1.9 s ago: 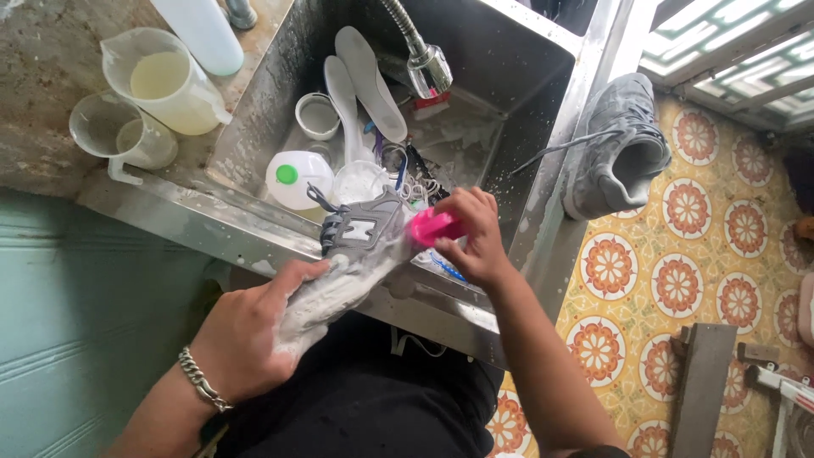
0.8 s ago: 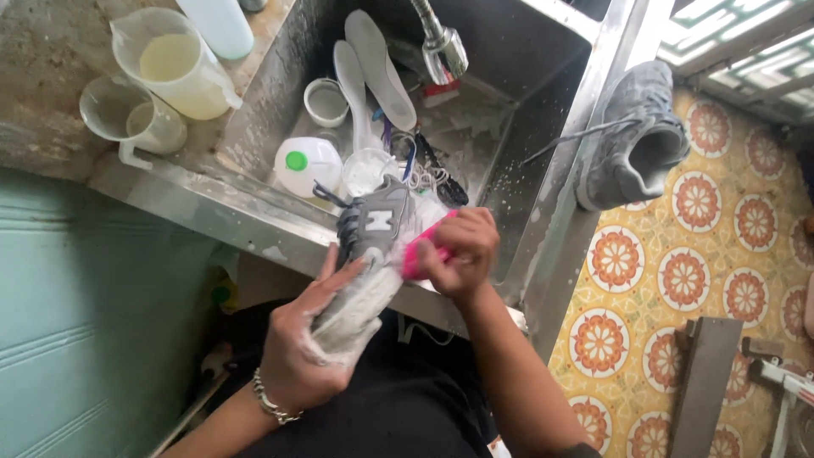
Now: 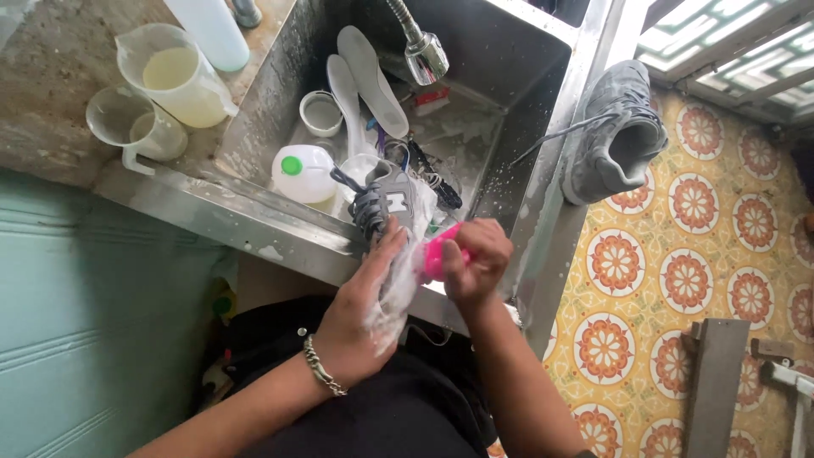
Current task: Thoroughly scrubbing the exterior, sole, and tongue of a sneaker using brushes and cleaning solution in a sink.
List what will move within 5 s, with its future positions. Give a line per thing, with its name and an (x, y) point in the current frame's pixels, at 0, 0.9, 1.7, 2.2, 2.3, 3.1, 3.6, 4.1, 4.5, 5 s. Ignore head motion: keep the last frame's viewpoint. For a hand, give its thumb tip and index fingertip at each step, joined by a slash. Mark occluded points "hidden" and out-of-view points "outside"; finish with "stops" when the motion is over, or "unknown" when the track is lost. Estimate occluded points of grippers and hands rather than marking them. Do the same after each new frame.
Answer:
grey sneaker: (392, 242) (393, 240) (389, 225) (390, 229) (403, 228) (479, 226) (480, 201) (476, 230) (461, 235) (467, 228)
pink scrub brush: (440, 253) (440, 257) (381, 316) (444, 232) (465, 221) (555, 182) (494, 216) (565, 172) (505, 208) (554, 160)
left hand: (400, 306)/(401, 233) (391, 311)/(406, 235) (400, 310)/(385, 235) (402, 240)/(380, 216) (422, 275)/(399, 214) (505, 242)/(510, 174) (515, 228)/(514, 169) (500, 231)/(505, 178) (519, 222)/(510, 167) (496, 218)/(494, 183)
right hand: (443, 257)/(453, 277) (452, 268)/(448, 282) (390, 326)/(408, 317) (437, 271)/(452, 235) (455, 259)/(467, 229) (557, 173)/(560, 206) (503, 203)/(517, 235) (541, 168)/(559, 193) (493, 202)/(522, 218) (519, 167)/(542, 185)

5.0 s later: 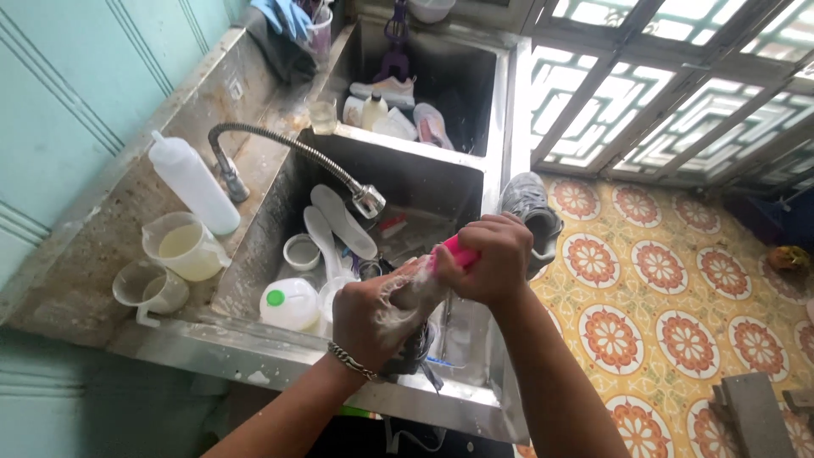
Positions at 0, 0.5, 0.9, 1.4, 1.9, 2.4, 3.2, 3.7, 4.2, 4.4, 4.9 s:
grey sneaker: (415, 316) (400, 324) (406, 316) (392, 323) (410, 317) (393, 308) (397, 339) (372, 353) (384, 369) (382, 355) (389, 376)
pink scrub brush: (455, 252) (409, 302) (442, 271) (416, 297) (448, 260) (397, 304) (444, 268) (418, 326) (417, 331) (389, 370) (419, 325)
left hand: (434, 303)/(428, 277) (434, 304)/(416, 295) (417, 307)/(414, 295) (421, 314)/(410, 314) (420, 319)/(418, 281) (414, 317)/(410, 286) (401, 337)/(392, 303) (397, 410)/(362, 324) (399, 388)/(387, 349) (391, 387)/(385, 345) (386, 405)/(371, 349)
right hand: (433, 261)/(454, 270) (392, 310)/(417, 319) (426, 272)/(445, 292) (396, 298)/(422, 301) (427, 263)/(457, 274) (384, 308)/(408, 320) (432, 261)/(463, 278) (413, 313)/(435, 340) (417, 331)/(436, 352) (391, 363)/(420, 386) (414, 327)/(435, 345)

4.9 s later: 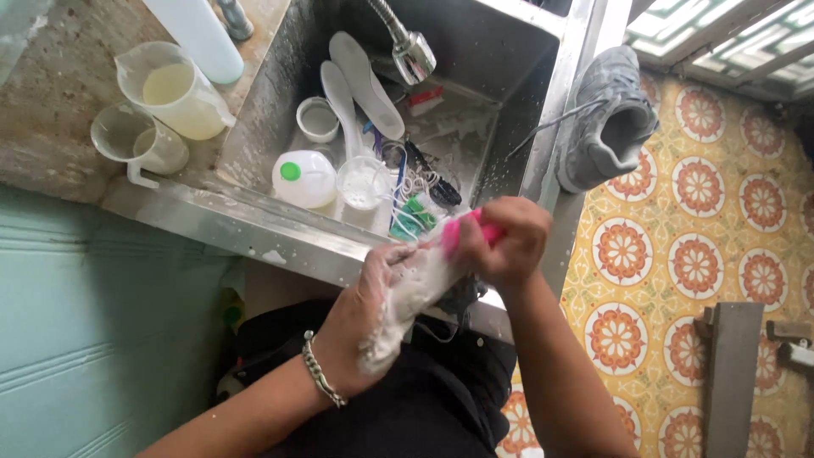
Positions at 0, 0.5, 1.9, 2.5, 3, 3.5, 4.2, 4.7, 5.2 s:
grey sneaker: (422, 280) (408, 272) (389, 288) (404, 282) (386, 292) (392, 276) (399, 224) (380, 203) (444, 237)
pink scrub brush: (468, 232) (412, 285) (442, 231) (468, 210) (429, 246) (456, 213) (467, 198) (488, 206) (518, 241)
left hand: (415, 309)/(406, 249) (395, 310)/(389, 254) (355, 321)/(354, 286) (355, 326)/(368, 291) (353, 326)/(361, 293) (333, 311)/(335, 272) (399, 240)/(398, 213) (460, 255)/(453, 254) (472, 286)/(477, 238)
right hand: (463, 233)/(483, 256) (414, 282)/(447, 293) (443, 219)/(444, 237) (453, 208)/(468, 234) (434, 223)/(441, 245) (448, 206)/(460, 229) (451, 187)/(467, 208) (485, 191)/(486, 218) (519, 224)/(517, 256)

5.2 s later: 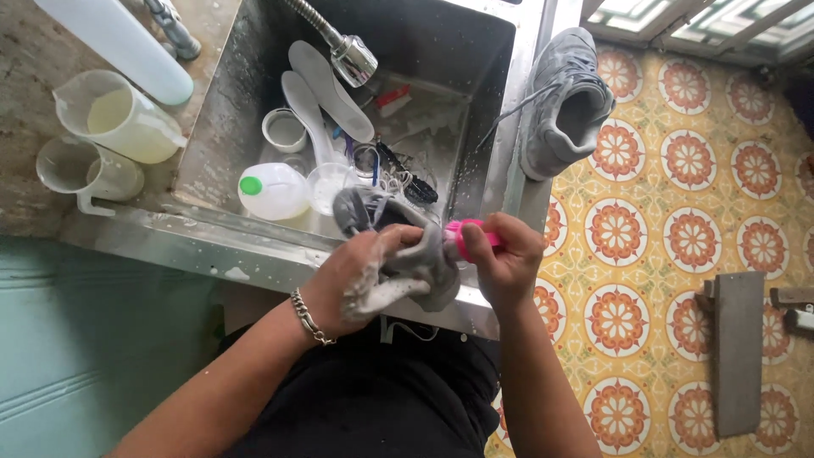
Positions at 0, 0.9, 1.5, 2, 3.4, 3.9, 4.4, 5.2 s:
grey sneaker: (397, 242) (357, 222) (320, 221) (267, 238) (340, 219) (346, 218) (354, 222) (356, 225)
pink scrub brush: (471, 239) (416, 267) (373, 277) (337, 191) (403, 260) (409, 257) (433, 245) (465, 185)
left hand: (430, 289)/(430, 240) (422, 281)/(414, 262) (375, 275)/(368, 271) (317, 320)/(310, 286) (391, 271)/(341, 236) (397, 256)/(372, 245) (390, 251)/(369, 239) (388, 268)/(355, 241)
right hand: (468, 222)/(474, 254) (391, 274)/(426, 287) (346, 295)/(384, 297) (342, 194)/(355, 201) (385, 279)/(407, 256) (413, 257)/(421, 251) (419, 257)/(436, 242) (448, 196)/(466, 180)

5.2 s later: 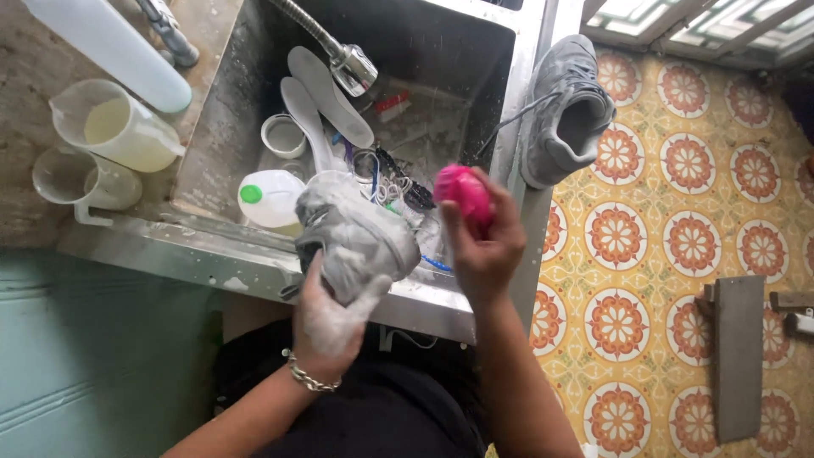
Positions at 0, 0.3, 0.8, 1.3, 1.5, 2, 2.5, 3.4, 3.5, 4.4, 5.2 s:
grey sneaker: (354, 235) (363, 242) (383, 236) (382, 235) (376, 230) (379, 244) (363, 268) (342, 215) (331, 202) (283, 267) (284, 277)
pink scrub brush: (463, 196) (471, 212) (441, 269) (475, 223) (462, 230) (416, 309) (449, 215) (436, 156) (427, 151) (429, 110) (429, 110)
black handled brush: (412, 191) (412, 191) (412, 191) (412, 191) (412, 191) (412, 191) hidden hidden hidden (438, 154) (404, 179)
left hand: (387, 279)/(353, 252) (392, 290)/(324, 222) (425, 276)/(390, 217) (419, 273)/(382, 202) (404, 269)/(364, 195) (422, 277)/(379, 217) (415, 210)/(406, 200) (376, 188)/(370, 165) (351, 209)/(345, 200) (229, 344)/(257, 304) (276, 303)/(259, 315)
right hand: (446, 207)/(464, 191) (477, 229)/(467, 236) (422, 307)/(461, 310) (460, 257)/(483, 271) (458, 259)/(477, 272) (426, 326)/(447, 338) (440, 212)/(461, 232) (429, 160)/(438, 167) (413, 173)/(427, 152) (436, 159)/(444, 157) (429, 160)/(432, 151)

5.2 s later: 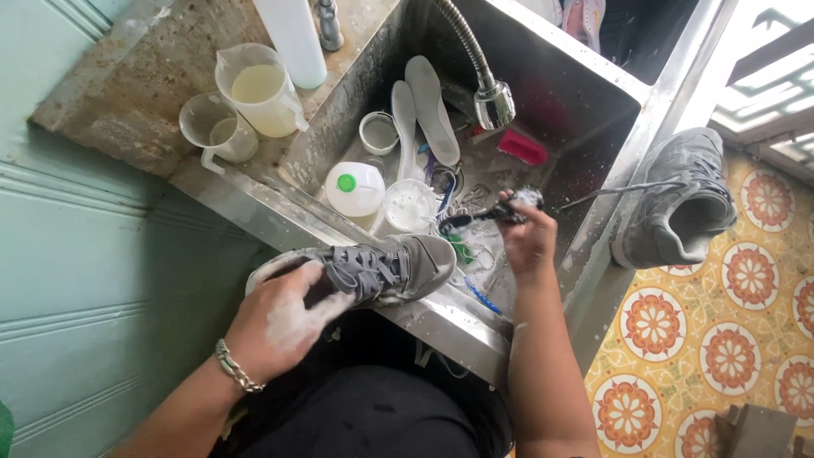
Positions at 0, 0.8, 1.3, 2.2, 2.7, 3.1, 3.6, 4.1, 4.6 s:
grey sneaker: (362, 271) (374, 276) (379, 277) (391, 270) (394, 270) (392, 275) (397, 274) (402, 278) (401, 280)
black handled brush: (493, 212) (458, 208) (435, 205) (508, 261) (458, 269) (448, 282) (506, 268) (477, 285) (438, 289)
left hand: (352, 294)/(327, 298) (351, 294)/(370, 285) (332, 285)/(350, 265) (418, 319)/(436, 311) (413, 321)/(439, 311) (413, 318)/(436, 309) (423, 332)/(446, 326) (422, 335)/(440, 328) (413, 333)/(432, 327)
right hand: (520, 201)/(523, 191) (412, 214)/(412, 216) (447, 234)/(439, 210) (507, 286)/(512, 266) (480, 291)/(484, 271) (465, 297)/(467, 276) (500, 296)/(503, 281) (487, 304)/(486, 289) (469, 305)/(470, 288)

